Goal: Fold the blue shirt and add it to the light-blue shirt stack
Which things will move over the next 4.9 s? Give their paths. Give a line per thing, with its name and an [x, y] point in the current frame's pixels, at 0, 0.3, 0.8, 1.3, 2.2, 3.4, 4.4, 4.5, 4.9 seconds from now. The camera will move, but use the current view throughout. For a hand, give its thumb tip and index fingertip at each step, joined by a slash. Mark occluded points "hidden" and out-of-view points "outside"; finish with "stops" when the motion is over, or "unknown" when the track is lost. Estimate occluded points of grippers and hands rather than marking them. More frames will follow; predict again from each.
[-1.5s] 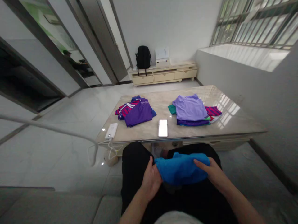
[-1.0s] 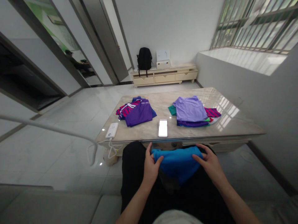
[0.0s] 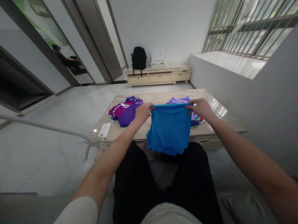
blue shirt: [170, 128] [181, 71] [182, 111] stops
left hand: [154, 108]/[153, 109] [160, 60]/[160, 63] [165, 134]/[165, 134] [136, 122]/[134, 119] [145, 133]/[145, 130] [149, 139]/[150, 138] stops
right hand: [185, 107]/[186, 106] [203, 55]/[204, 52] [196, 146]/[191, 142] [195, 160]/[191, 159] [161, 140]/[159, 133] [158, 138]/[160, 134] stops

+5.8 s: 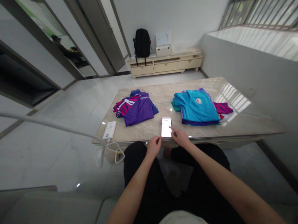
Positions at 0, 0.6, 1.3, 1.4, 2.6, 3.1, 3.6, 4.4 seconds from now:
right hand: [172, 134]/[170, 127] [171, 133]/[170, 127] [173, 135]/[169, 131] [172, 135]/[169, 130] [171, 135]/[167, 131] [172, 131]/[169, 128] [170, 135]/[166, 132] [171, 133]/[168, 130]

